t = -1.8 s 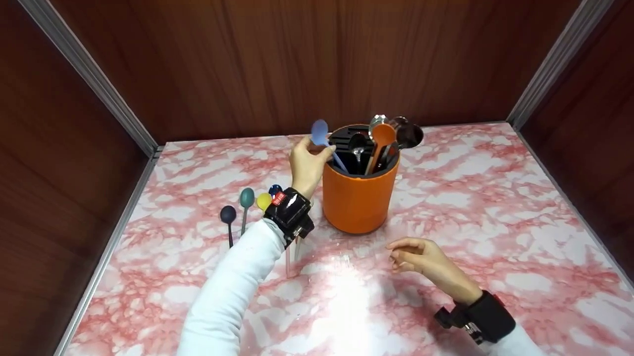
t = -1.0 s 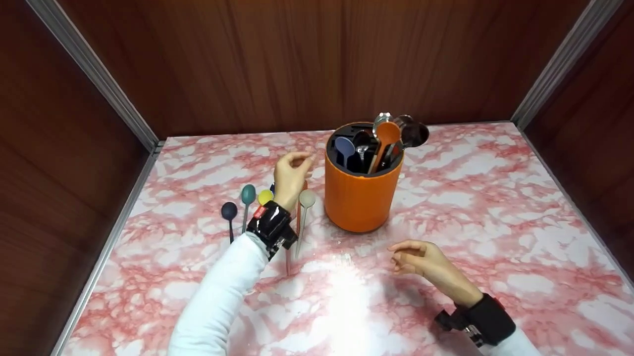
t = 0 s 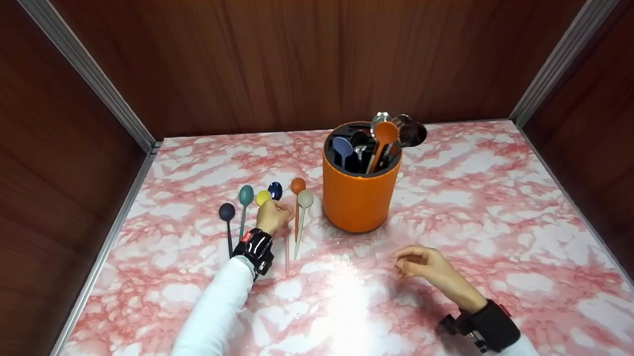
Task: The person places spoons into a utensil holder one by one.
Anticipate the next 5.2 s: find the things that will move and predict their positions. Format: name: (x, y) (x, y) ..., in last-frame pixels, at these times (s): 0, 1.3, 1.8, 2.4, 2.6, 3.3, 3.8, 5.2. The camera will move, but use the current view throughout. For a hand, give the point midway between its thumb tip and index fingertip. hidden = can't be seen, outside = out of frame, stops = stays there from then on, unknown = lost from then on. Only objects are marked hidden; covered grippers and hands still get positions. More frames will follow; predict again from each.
pink plastic spoon: (287, 241) (288, 239) (288, 240) (294, 240) (299, 241) (322, 241) (337, 249) (351, 245)
left hand: (294, 208) (295, 227) (294, 228) (300, 225) (304, 224) (325, 228) (339, 235) (352, 230)
right hand: (398, 256) (399, 262) (399, 262) (398, 261) (397, 260) (390, 259) (380, 264) (375, 265)

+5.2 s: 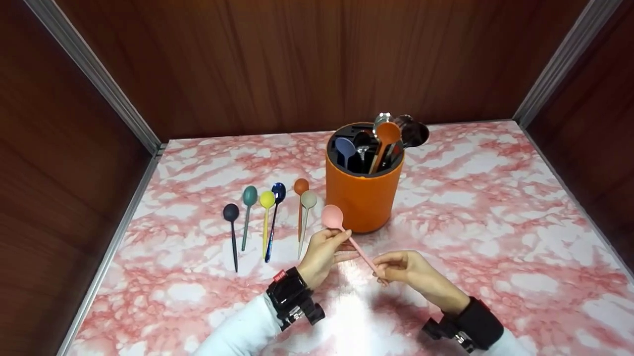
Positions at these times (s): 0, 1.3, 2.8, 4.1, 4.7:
pink plastic spoon: (354, 243) (352, 201) (322, 142) (332, 149) (333, 154)
left hand: (355, 230) (357, 190) (327, 131) (335, 136) (341, 146)
right hand: (378, 265) (381, 229) (391, 236) (395, 247) (397, 249)

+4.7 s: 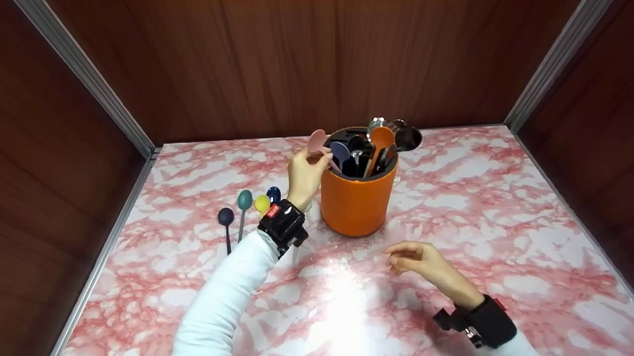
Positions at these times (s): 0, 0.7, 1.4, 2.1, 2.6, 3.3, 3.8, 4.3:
pink plastic spoon: (328, 158) (341, 156) stops
cream plastic spoon: (295, 251) (295, 251) (295, 251) (295, 251) (295, 251) (310, 225) (311, 226) (325, 227)
left hand: (336, 150) (321, 160) (305, 184) (308, 203) (306, 210) (308, 217) (309, 221) (315, 230)
right hand: (392, 253) (394, 255) (401, 254) (404, 257) stops

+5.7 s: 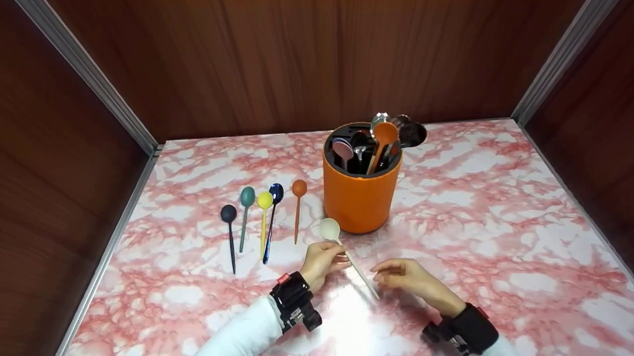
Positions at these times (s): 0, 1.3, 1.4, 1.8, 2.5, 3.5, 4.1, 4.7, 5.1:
cream plastic spoon: (348, 257) (354, 251) (353, 248) (352, 237) (356, 219) (328, 160) (322, 130) (327, 139) (332, 148)
left hand: (351, 246) (355, 238) (355, 235) (354, 225) (357, 205) (332, 150) (327, 121) (332, 128) (337, 139)
right hand: (380, 272) (378, 272) (377, 269) (378, 260) (382, 243) (391, 252) (401, 258) stops

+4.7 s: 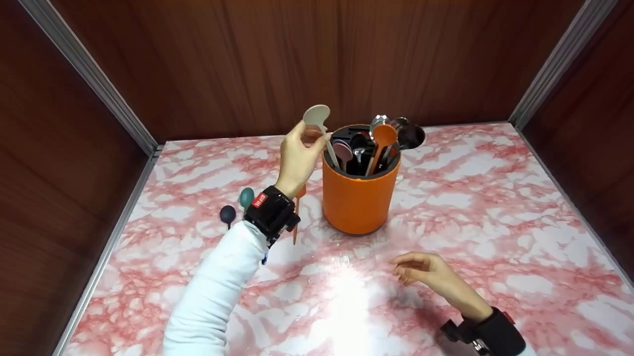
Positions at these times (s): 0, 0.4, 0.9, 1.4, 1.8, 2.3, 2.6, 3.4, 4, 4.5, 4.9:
cream plastic spoon: (327, 140) (331, 150) (341, 156) stops
shiny dark blue metal spoon: (265, 260) (265, 260) (265, 260) (265, 260) (265, 260) (265, 260) (265, 260) (277, 222) (287, 229) (296, 232) (308, 237)
left hand: (332, 130) (336, 141) (328, 153) (306, 171) (290, 184) (281, 200) (277, 204) (280, 212) (291, 221) (302, 224) (312, 230)

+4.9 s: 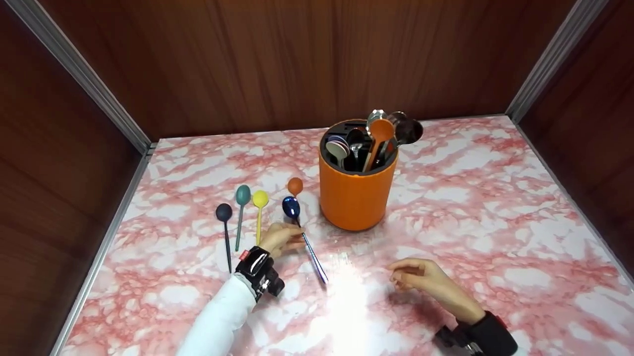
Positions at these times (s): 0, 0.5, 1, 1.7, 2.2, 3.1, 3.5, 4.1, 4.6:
shiny dark blue metal spoon: (305, 238) (328, 253) (342, 259) (350, 261) (350, 250) (347, 215) (342, 194) (313, 137) (312, 128)
left hand: (310, 227) (329, 240) (340, 245) (347, 247) (350, 235) (347, 200) (345, 181) (320, 132) (316, 122)
right hand: (395, 269) (387, 272) (378, 277) (378, 283) (383, 273) (382, 240) (384, 233) (389, 245) (392, 248)

